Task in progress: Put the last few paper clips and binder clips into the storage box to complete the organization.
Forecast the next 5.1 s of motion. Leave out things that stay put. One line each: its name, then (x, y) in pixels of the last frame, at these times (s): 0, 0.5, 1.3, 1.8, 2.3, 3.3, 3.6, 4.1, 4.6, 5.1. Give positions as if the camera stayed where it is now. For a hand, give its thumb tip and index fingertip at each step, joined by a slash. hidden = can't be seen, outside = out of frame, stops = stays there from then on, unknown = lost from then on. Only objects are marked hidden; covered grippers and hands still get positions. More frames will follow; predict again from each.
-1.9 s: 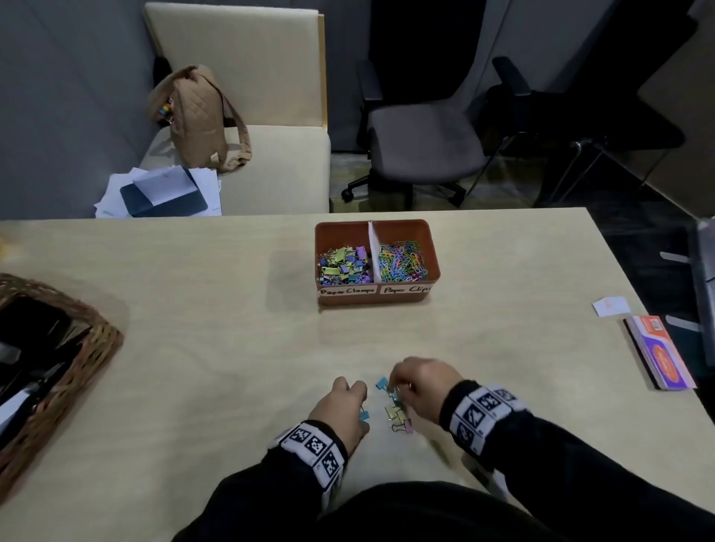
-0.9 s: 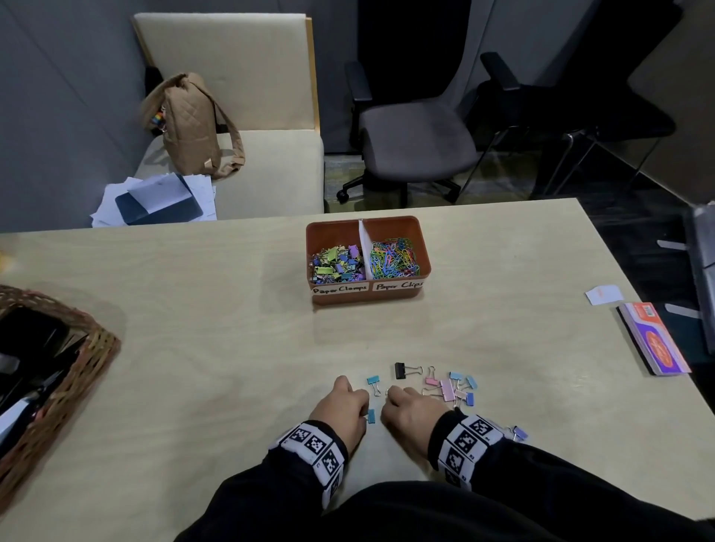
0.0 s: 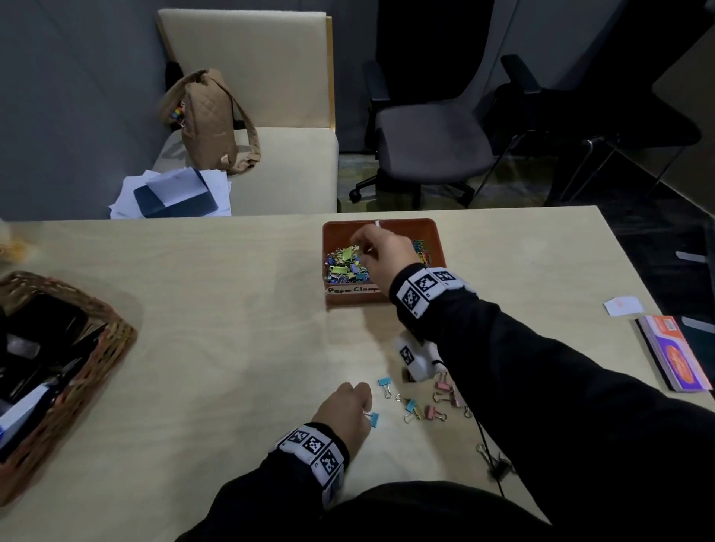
left hand: (354, 411)/(367, 406) (368, 418)/(374, 411) (352, 252)/(355, 250) (352, 373)/(354, 369) (352, 416)/(359, 406) (375, 383)/(383, 386) (360, 275)/(364, 274) (339, 324)/(348, 320) (359, 377)/(365, 380) (420, 392)/(426, 362)
right hand: (365, 259)/(351, 241) (407, 389)/(393, 380) (425, 423)/(403, 418) (415, 418)/(393, 411) (416, 423)/(401, 425) (424, 425)/(406, 426) (418, 425)/(405, 428) (412, 396)/(405, 403) (390, 268)/(379, 229) (468, 403)/(465, 372)

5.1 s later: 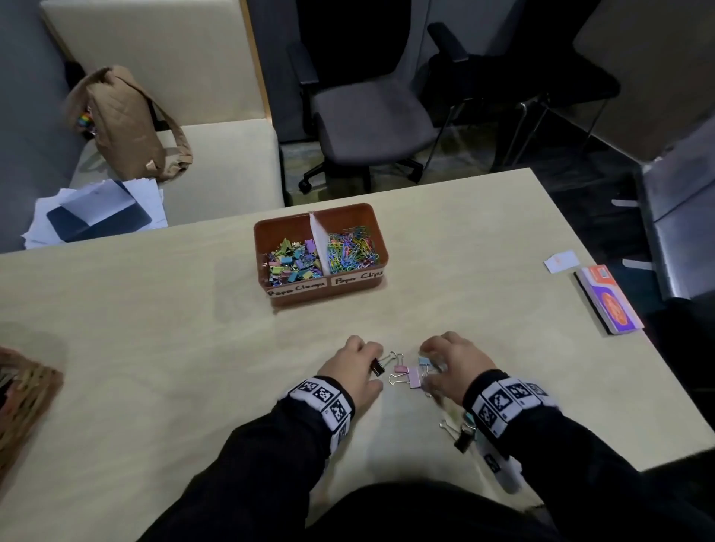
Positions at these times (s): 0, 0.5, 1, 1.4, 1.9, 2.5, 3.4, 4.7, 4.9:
small pink binder clip: (401, 368) (401, 368) (397, 366) (394, 364) (390, 363) (385, 363) hidden hidden hidden
large lilac-pink binder clip: (413, 377) (413, 377) (407, 375) (397, 372) hidden hidden hidden hidden hidden
left hand: (378, 381)/(381, 349) (367, 373)/(373, 353) (415, 382)/(392, 359) (386, 372)/(386, 355) (375, 377)/(375, 366) (353, 380)/(344, 366) (314, 399)/(312, 388) (302, 333)/(301, 328) (315, 354)/(316, 354)
right hand: (426, 383)/(421, 352) (435, 379)/(422, 370) (428, 381)/(416, 374) (432, 374)/(418, 370) (435, 380)/(423, 375) (376, 320)/(371, 321) (386, 365)/(377, 350) (317, 270)/(310, 262) (327, 257)/(326, 249)

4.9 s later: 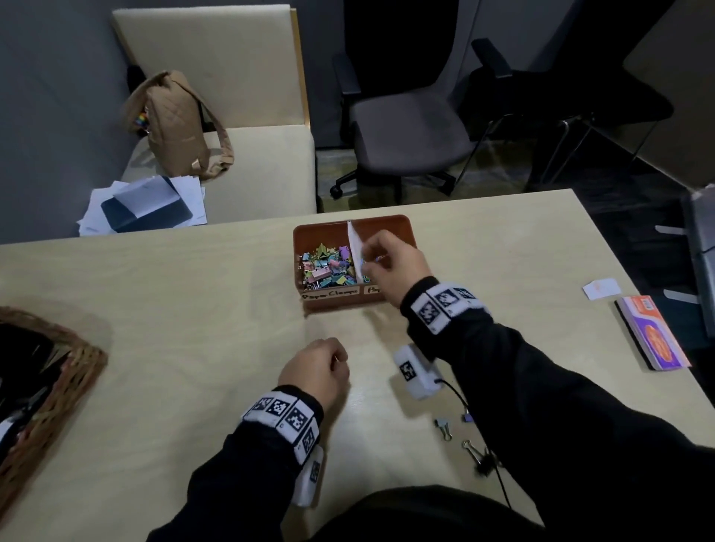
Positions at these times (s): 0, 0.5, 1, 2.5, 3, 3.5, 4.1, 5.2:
violet-blue binder clip: (467, 418) (467, 418) hidden (439, 411) (392, 375) (358, 302) (362, 325) (362, 325)
teal binder clip: (515, 448) (515, 448) (515, 448) (515, 448) (504, 429) hidden hidden hidden
black binder clip: (483, 463) (483, 463) (483, 463) (483, 463) (483, 463) (483, 463) (483, 463) (336, 291)
left hand: (343, 360)/(344, 360) (426, 417)/(431, 398) (456, 424)/(476, 416) (437, 402)/(437, 402) (383, 374)/(390, 375) (347, 306)/(352, 307) (441, 366)/(436, 356) (349, 300)/(349, 295)
right hand: (364, 266)/(364, 258) (510, 437)/(499, 424) (516, 469)/(487, 442) (510, 420)/(510, 414) (505, 435)/(487, 412) (498, 427)/(485, 420) (495, 422)/(488, 416) (415, 335)/(406, 336)

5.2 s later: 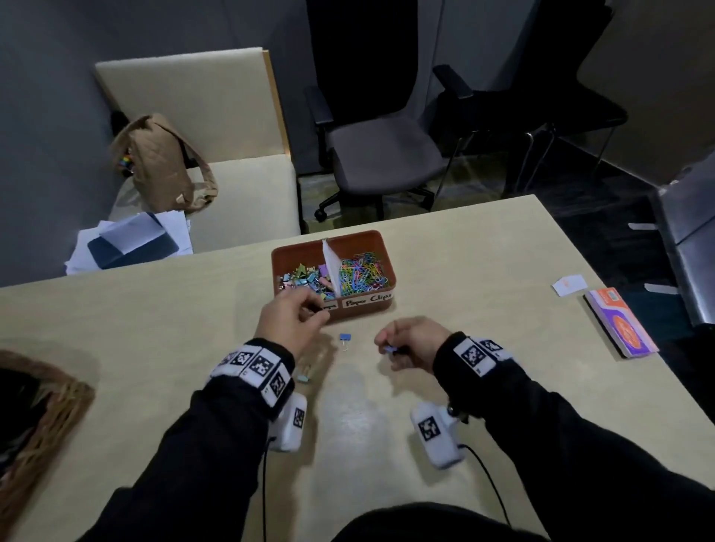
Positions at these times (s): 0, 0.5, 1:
black binder clip: (314, 306) (302, 297) (302, 297)
left hand: (326, 314)/(325, 308) (291, 314)/(283, 325) (309, 378)/(318, 366)
right hand: (393, 342)/(382, 344) (324, 272)/(295, 250) (367, 371)/(338, 347)

